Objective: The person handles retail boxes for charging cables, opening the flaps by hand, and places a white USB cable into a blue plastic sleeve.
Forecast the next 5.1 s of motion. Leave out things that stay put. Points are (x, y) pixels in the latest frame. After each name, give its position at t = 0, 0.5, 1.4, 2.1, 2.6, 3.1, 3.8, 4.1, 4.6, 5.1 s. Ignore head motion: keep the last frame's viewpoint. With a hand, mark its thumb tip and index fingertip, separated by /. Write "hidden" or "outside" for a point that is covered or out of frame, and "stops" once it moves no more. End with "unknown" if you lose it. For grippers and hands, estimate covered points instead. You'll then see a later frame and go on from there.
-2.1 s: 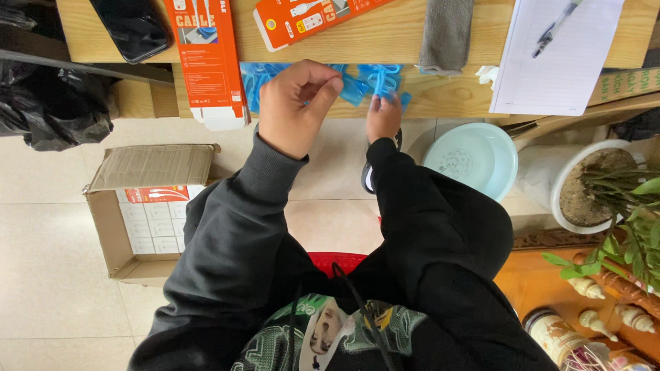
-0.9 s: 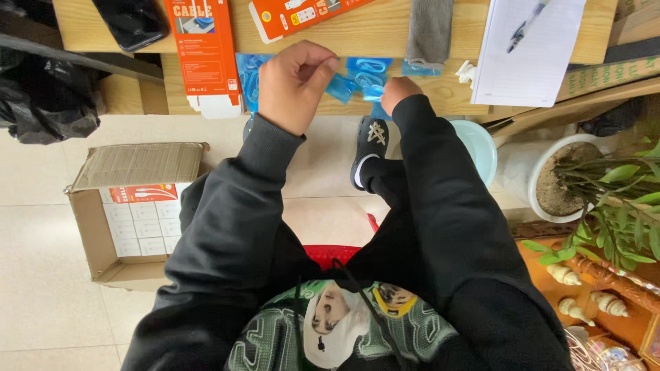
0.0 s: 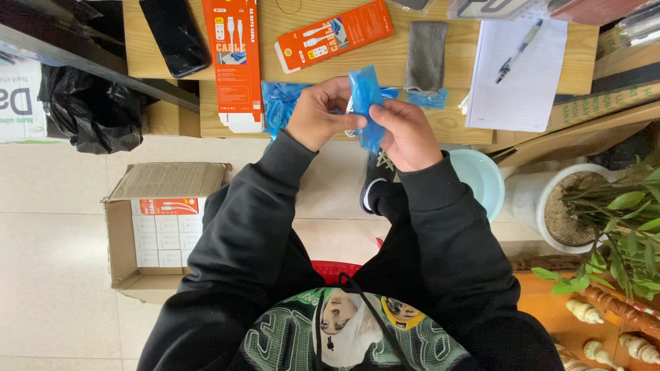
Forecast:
coiled white USB cable: (353, 111) (326, 102) (337, 99) (322, 92) (326, 95) (323, 93) (328, 98) (353, 102) (420, 83) (411, 92)
blue plastic sleeve: (367, 107) (366, 99) (367, 94) (357, 98) (355, 78) (361, 78) (339, 76) (344, 73) (358, 106) (362, 111)
left hand: (375, 122)/(368, 84) (346, 99)/(343, 92) (363, 103)/(354, 99) (354, 103)/(342, 103) (361, 111)/(351, 95) (353, 101)/(344, 94) (329, 81)/(349, 84) (326, 90)/(357, 79) (354, 124)/(356, 73) (358, 126)/(360, 105)
right hand: (366, 107)/(367, 115) (376, 99)/(364, 108) (360, 110)/(367, 109) (363, 125)/(367, 91) (367, 115)/(372, 101) (365, 115)/(370, 105) (358, 112)/(372, 98) (353, 116)/(364, 108) (427, 86)/(434, 71) (425, 84)/(428, 64)

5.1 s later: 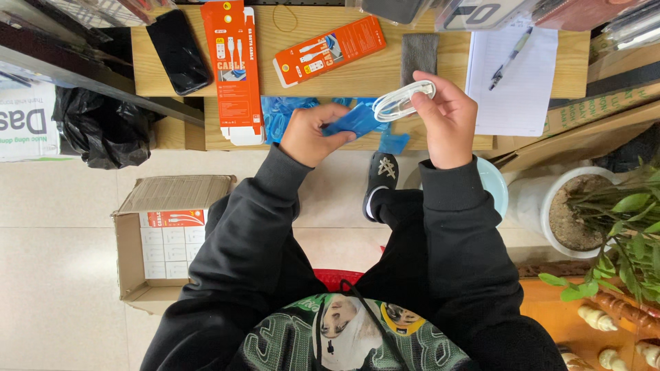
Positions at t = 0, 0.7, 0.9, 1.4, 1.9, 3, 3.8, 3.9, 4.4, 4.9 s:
coiled white USB cable: (403, 101) (391, 116) (387, 117) (367, 120) (350, 145) hidden hidden hidden hidden (328, 115)
blue plastic sleeve: (357, 121) (359, 125) (356, 139) (357, 151) (350, 140) hidden hidden hidden hidden (328, 116)
empty blue plastic sleeve: hidden hidden hidden hidden hidden (347, 111) (352, 121) (355, 125) (342, 111) (343, 114)
left hand: (353, 135)/(355, 115) (356, 137)/(354, 116) (365, 139)/(367, 124) (367, 135)/(368, 127) (367, 127)/(362, 112) (338, 105)/(338, 101) (347, 115)/(347, 113) (348, 116)/(349, 113) (345, 130)/(345, 111) (327, 147)/(332, 146)
right hand: (416, 94)/(419, 74) (388, 123)/(398, 98) (387, 115)/(406, 87) (371, 116)/(380, 105) (360, 132)/(361, 121) (327, 129)/(330, 115) (353, 147)/(353, 150) (351, 149)/(349, 151) (365, 122)/(361, 127) (377, 145)/(385, 142)

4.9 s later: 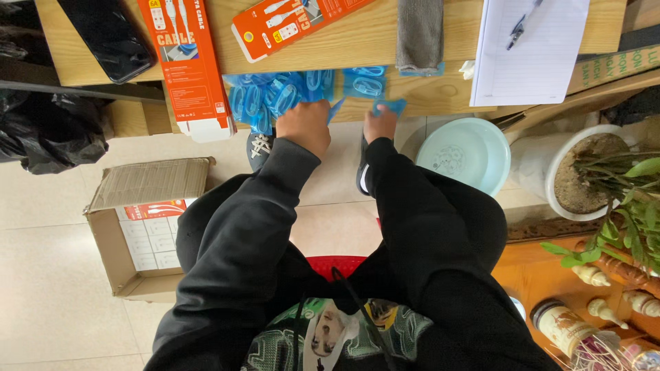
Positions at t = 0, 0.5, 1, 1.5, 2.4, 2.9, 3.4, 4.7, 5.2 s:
empty blue plastic sleeve: (421, 72) (421, 72) (421, 72) (421, 72) (421, 72) (421, 72) (385, 77) (406, 105) (406, 105)
empty blue plastic sleeve: (390, 106) (407, 92) hidden hidden hidden hidden hidden hidden hidden
empty blue plastic sleeve: (335, 108) (347, 112) (348, 121) (350, 144) (348, 147) (348, 145) (346, 149) (312, 104) (264, 134)
cable in blue sleeve: (364, 88) (364, 88) (357, 91) (350, 90) (340, 101) stops
cable in blue sleeve: (366, 72) (366, 72) (371, 76) (362, 87) (348, 86) (354, 95) stops
coiled white USB cable: hidden hidden hidden (376, 72) (376, 72) (376, 72) (376, 72) (361, 90) (388, 79)
left hand: (316, 125)/(321, 125) (326, 138)/(332, 136) (326, 146)/(331, 145) (335, 161)/(339, 164) (335, 166)/(343, 163) (334, 167)/(343, 163) (340, 166)/(345, 166) (329, 102)/(327, 83) (295, 62)/(297, 55)
right hand: (371, 111)/(380, 106) (369, 82)/(383, 73) (372, 82)/(377, 85) (374, 98)/(376, 97) (350, 90)/(359, 94) (362, 84)/(361, 82) (419, 81)/(417, 81) (380, 79)/(373, 80) (410, 86)/(416, 65)

